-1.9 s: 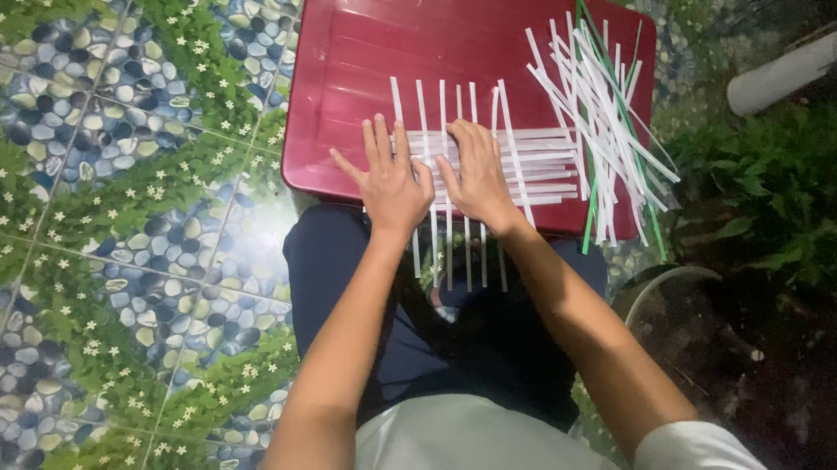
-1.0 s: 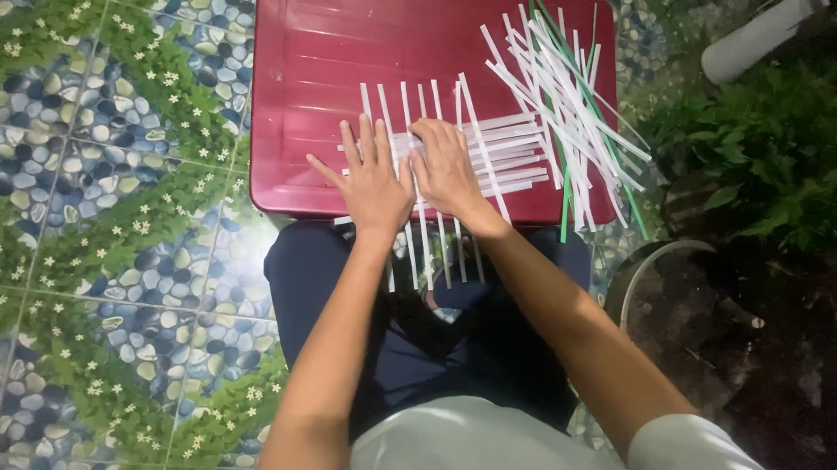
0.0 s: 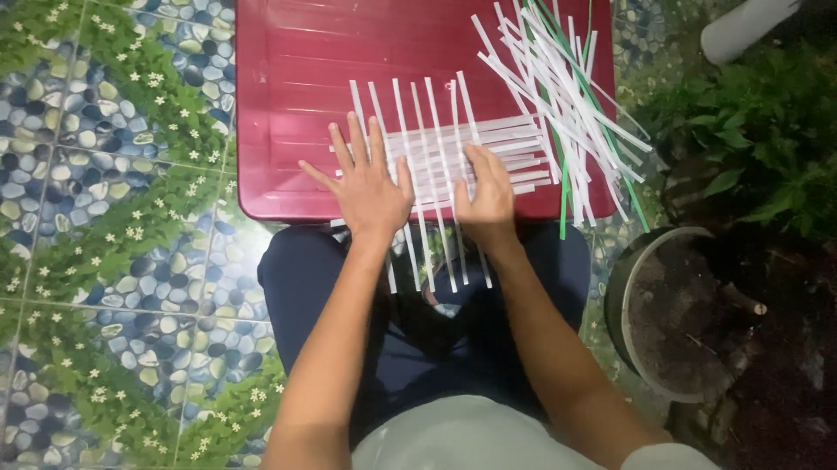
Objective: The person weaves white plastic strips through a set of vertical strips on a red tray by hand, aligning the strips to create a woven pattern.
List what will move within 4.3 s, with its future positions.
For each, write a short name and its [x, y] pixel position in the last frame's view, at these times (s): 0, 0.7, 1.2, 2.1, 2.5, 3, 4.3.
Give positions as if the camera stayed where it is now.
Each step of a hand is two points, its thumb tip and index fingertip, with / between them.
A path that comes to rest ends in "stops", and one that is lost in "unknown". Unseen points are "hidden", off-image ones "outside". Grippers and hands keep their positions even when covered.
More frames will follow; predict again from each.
right hand: [457, 180]/[464, 150] [460, 180]/[479, 146] [455, 180]/[475, 144] [492, 212]/[468, 129] [495, 212]/[474, 124] [490, 213]/[469, 127] [430, 211]/[418, 133]

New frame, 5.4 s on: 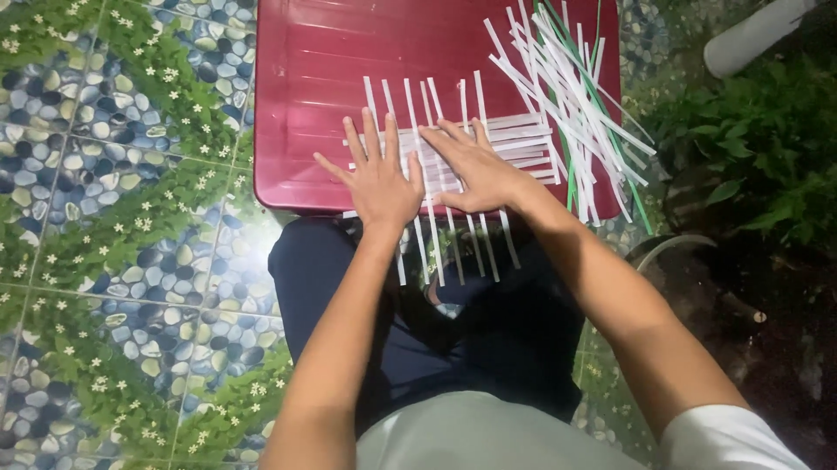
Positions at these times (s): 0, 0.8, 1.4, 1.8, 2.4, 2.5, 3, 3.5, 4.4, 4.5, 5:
left hand: [412, 155]/[391, 115] [410, 157]/[390, 115] [413, 153]/[390, 110] [413, 152]/[389, 110] [412, 154]/[389, 110] [412, 153]/[389, 111] [411, 154]/[390, 113] [410, 157]/[387, 123] [426, 150]/[419, 118] [453, 145]/[449, 98] [503, 172]/[495, 135]
right hand: [436, 203]/[420, 132] [434, 204]/[421, 128] [466, 209]/[437, 124] [462, 208]/[442, 123] [471, 202]/[458, 116] [471, 203]/[458, 116] [461, 208]/[453, 128] [463, 211]/[456, 119] [553, 129]/[568, 93] [555, 130]/[564, 111] [568, 124]/[569, 123]

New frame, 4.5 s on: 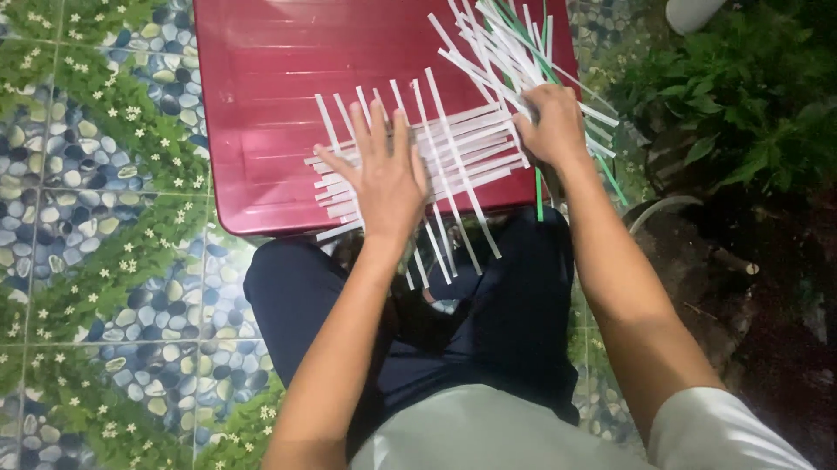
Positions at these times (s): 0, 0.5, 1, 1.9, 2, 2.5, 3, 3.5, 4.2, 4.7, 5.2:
white plastic strip: hidden [529, 110] [531, 112] [516, 118] [518, 118] [498, 113] [468, 106] [463, 111] [474, 107] [462, 111] [455, 115]
left hand: [412, 147]/[399, 101] [469, 166]/[456, 129] [463, 168]/[451, 125] [448, 179]/[440, 137] stops
right hand: [516, 116]/[522, 95] [530, 107]/[531, 106] [548, 103]/[538, 99] [534, 122]/[530, 121] [533, 125]/[526, 120] [505, 115]/[497, 108] [467, 112]/[461, 98] [431, 108]/[431, 108] [442, 108]/[431, 111] [424, 105]/[424, 109] [422, 113]/[415, 116]

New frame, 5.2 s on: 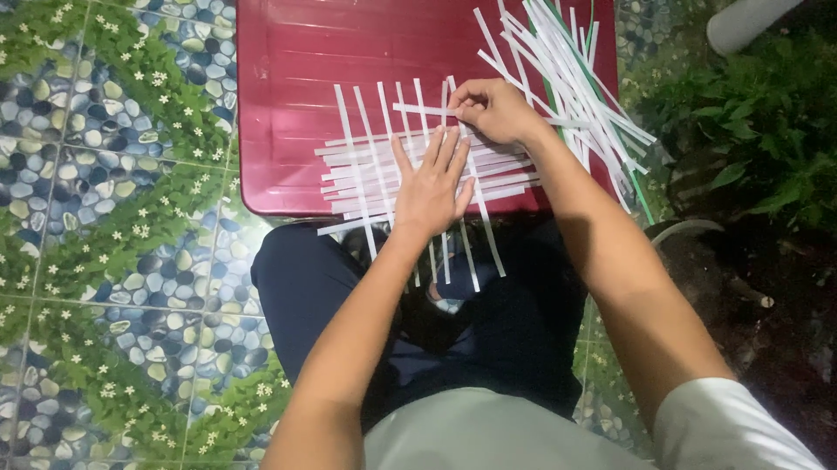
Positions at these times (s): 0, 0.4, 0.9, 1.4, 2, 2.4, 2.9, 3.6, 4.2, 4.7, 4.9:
white plastic strip: [492, 116] [486, 114] [477, 112] [478, 111] [467, 111] [469, 112] [465, 107] [460, 104] [459, 111] [454, 104] [455, 104]
left hand: [477, 181]/[469, 137] [476, 181]/[468, 138] [476, 180]/[460, 155] [474, 177]/[455, 167] [472, 179]/[457, 163] [473, 179]/[454, 179] [470, 183]/[454, 170] [397, 160]/[371, 125] [397, 158]/[366, 117] [399, 157]/[369, 115] [402, 161]/[373, 118]
right hand: [457, 111]/[450, 112] [452, 108]/[447, 113] [430, 113]/[418, 87] [418, 117]/[418, 117] [409, 116]/[413, 124] [391, 122]/[388, 109] [376, 103]/[378, 117] [374, 90]/[366, 93] [377, 92]/[372, 93] [390, 76]/[380, 77] [390, 69]/[380, 74]

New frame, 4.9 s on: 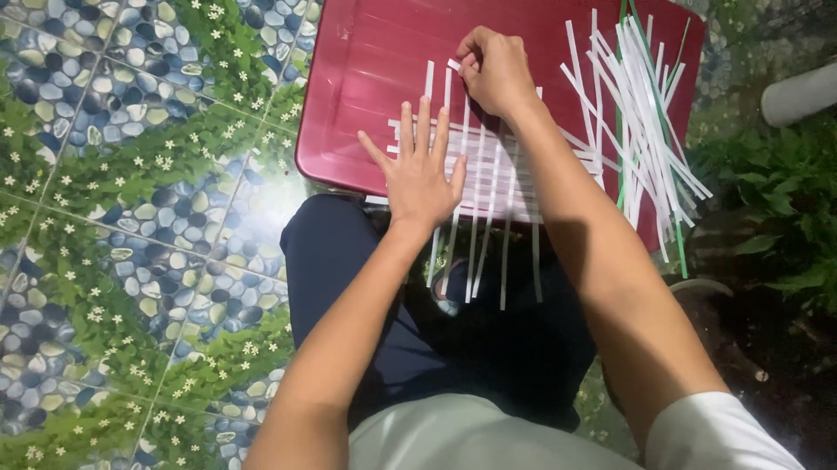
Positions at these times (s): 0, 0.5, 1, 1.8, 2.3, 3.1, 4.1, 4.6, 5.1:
white plastic strip: [528, 111] [526, 119] [528, 119] [527, 121] [520, 120] [518, 128] [508, 136] [504, 133] [502, 122]
right hand: [472, 60]/[461, 62] [472, 72]/[460, 71] [461, 98]/[455, 68] [462, 113]/[460, 88] [458, 110]/[466, 95] [501, 137]/[498, 120] [503, 143]/[495, 123] [499, 142]/[494, 113] [508, 139]/[504, 114]

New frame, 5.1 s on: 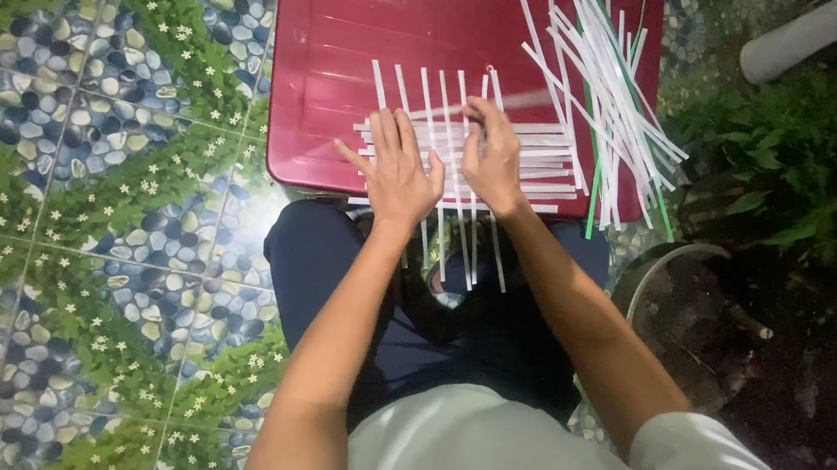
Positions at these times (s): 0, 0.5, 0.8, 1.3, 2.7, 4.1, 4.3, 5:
left hand: [430, 156]/[401, 112] [431, 152]/[402, 105] [432, 152]/[400, 110] [431, 153]/[402, 109] [435, 133]/[403, 99] [477, 134]/[448, 81] [484, 144]/[460, 94] [474, 135]/[461, 94]
right hand: [474, 125]/[467, 100] [491, 125]/[495, 91] [490, 126]/[496, 100] [517, 148]/[525, 118] [480, 160]/[502, 104] [468, 155]/[477, 108] stops

